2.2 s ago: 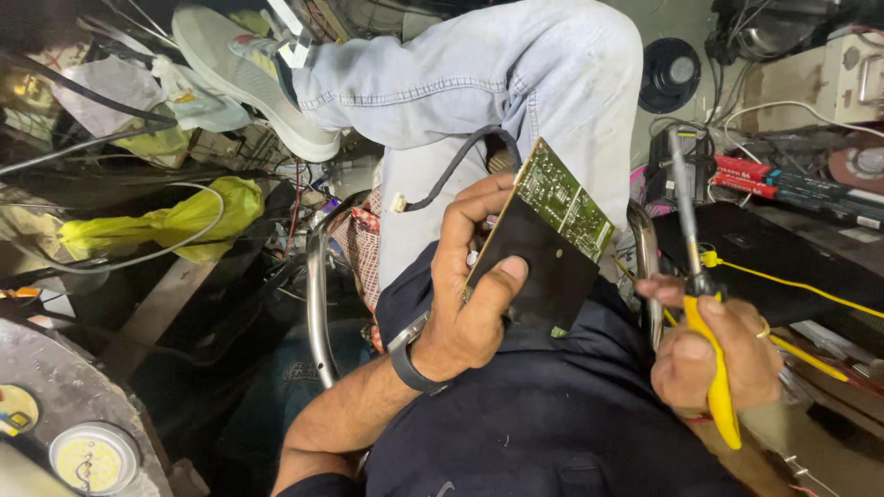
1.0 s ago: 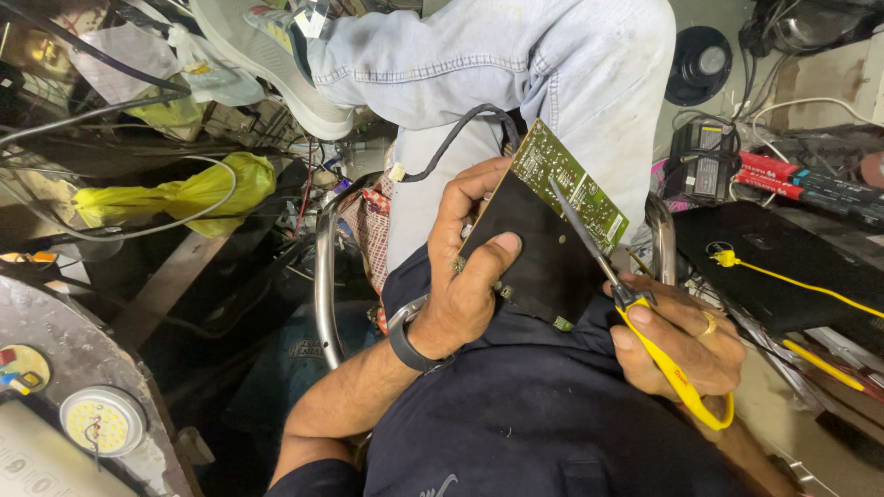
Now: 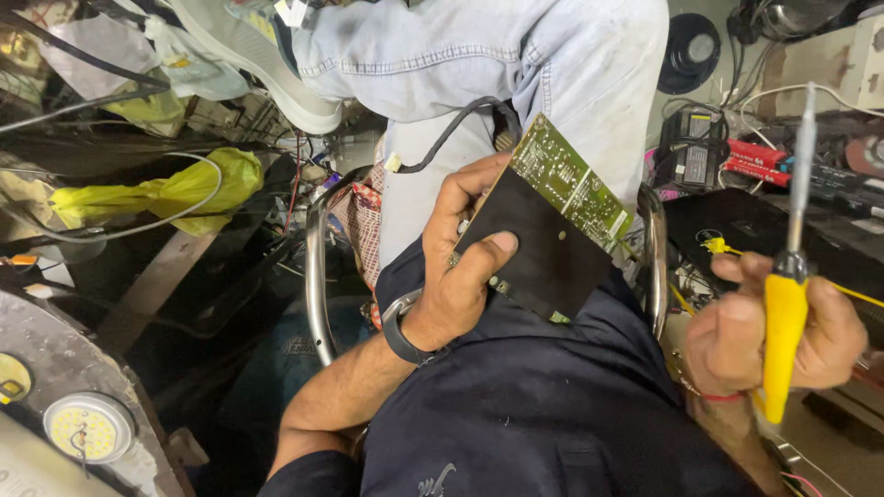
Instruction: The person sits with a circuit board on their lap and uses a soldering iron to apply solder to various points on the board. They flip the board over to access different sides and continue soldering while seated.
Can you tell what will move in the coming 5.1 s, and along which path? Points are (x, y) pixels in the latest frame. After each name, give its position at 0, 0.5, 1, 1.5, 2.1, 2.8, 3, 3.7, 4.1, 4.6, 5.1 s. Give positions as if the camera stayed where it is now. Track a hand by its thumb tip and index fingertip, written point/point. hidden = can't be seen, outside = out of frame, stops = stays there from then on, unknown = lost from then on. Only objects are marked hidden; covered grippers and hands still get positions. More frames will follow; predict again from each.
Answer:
green circuit board with black sheet: (544, 221) (551, 192) (501, 218) (531, 191) (530, 215) (528, 208) (514, 217) (505, 236) (484, 184) stops
yellow-handled soldering iron: (790, 265) (754, 221) (690, 201) (648, 176) (631, 182) (657, 191) (637, 194) (611, 221) (588, 188) stops
left hand: (505, 250)/(511, 183) (485, 176)/(510, 134) (431, 143)/(449, 168) (476, 193)/(456, 169) (419, 163)/(486, 177) (441, 172)/(484, 181) (427, 183)/(471, 187) (401, 183)/(450, 181) (378, 181)/(427, 189) stops
right hand: (763, 308)/(830, 299) (727, 244)/(777, 218) (685, 211)/(708, 174) (682, 193)/(655, 158) (668, 186)/(634, 166) (696, 199)/(657, 182) (681, 196)/(645, 182) (646, 193)/(618, 187) (613, 178)/(604, 184) (604, 185)/(601, 188) (599, 183)/(598, 179)

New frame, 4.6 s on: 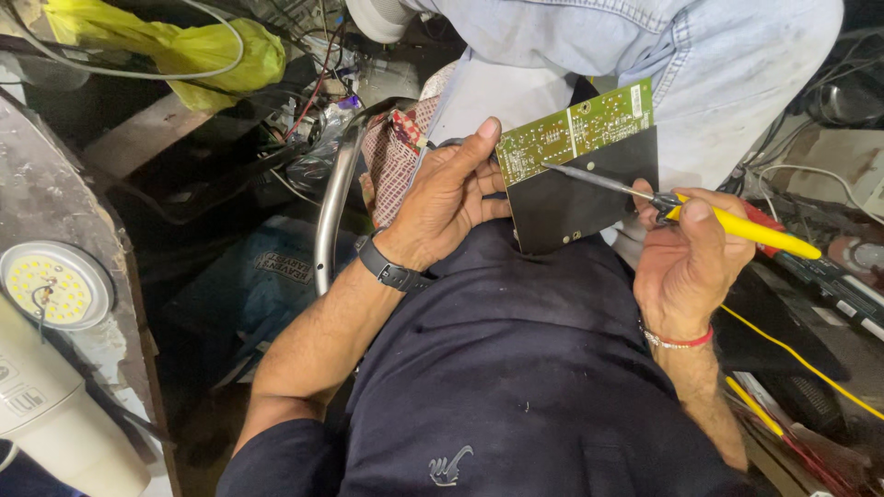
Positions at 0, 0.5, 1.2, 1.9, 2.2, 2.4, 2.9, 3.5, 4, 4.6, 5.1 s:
green circuit board with black sheet: (580, 168) (582, 170) (581, 172) (588, 171) (589, 172) (588, 171) (617, 176) (720, 209) (729, 208) (730, 216) (604, 187)
yellow-handled soldering iron: (674, 207) (674, 203) (683, 189) (692, 177) (691, 178) (691, 180) (723, 197) hidden hidden hidden (687, 228)
left hand: (484, 126)/(518, 149) (484, 128)/(519, 154) (497, 131)/(519, 159) (505, 134)/(526, 164) (505, 134)/(526, 162) (505, 134)/(527, 167) (555, 189)/(572, 179) (680, 241)/(690, 186) (721, 252)/(733, 188) (715, 222)/(740, 173) (554, 169)/(582, 139)
right hand: (702, 207)/(690, 209) (699, 204)/(691, 199) (720, 198)/(690, 184) (738, 185)/(698, 176) (734, 185)/(698, 177) (732, 187)/(699, 179) (760, 210)/(725, 197) (795, 250)/(763, 229) (813, 280)/(778, 258) (799, 266)/(768, 245) (711, 240)/(694, 225)

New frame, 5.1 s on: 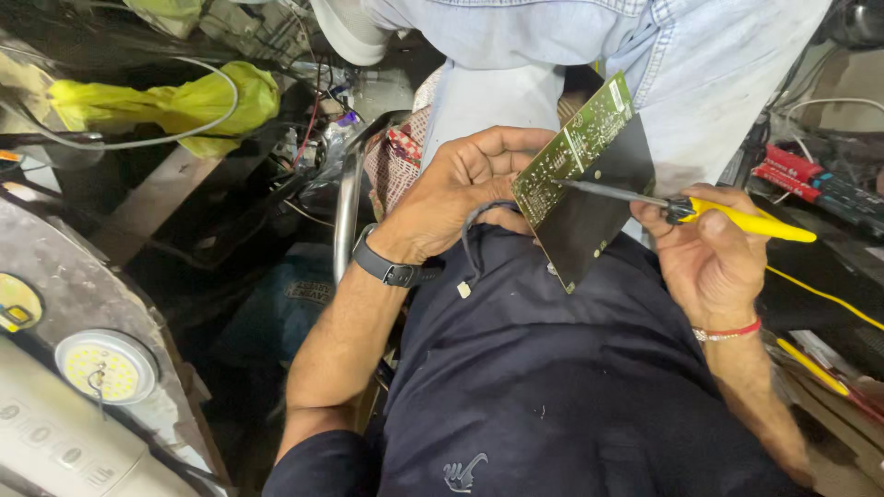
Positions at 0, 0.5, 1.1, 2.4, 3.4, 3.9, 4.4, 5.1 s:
green circuit board with black sheet: (586, 182) (581, 178) (579, 171) (560, 162) (578, 147) (563, 125) (568, 162) (571, 168)
yellow-handled soldering iron: (684, 208) (674, 205) (675, 201) hidden hidden outside (769, 24) outside
left hand: (525, 178)/(551, 139) (514, 167)/(532, 147) (519, 166)/(532, 128) (502, 150)/(524, 117) (541, 114)/(561, 77) (413, 85)/(490, 91) (489, 164)/(505, 125) (488, 144)/(517, 117)

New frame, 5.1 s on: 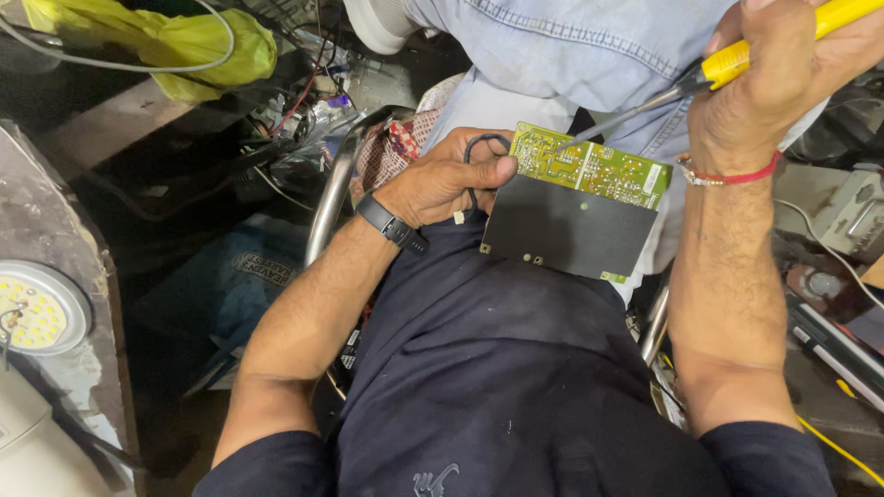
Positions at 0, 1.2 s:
green circuit board with black sheet: (575, 203) (616, 229)
left hand: (510, 163)/(536, 148) (574, 190)/(610, 166)

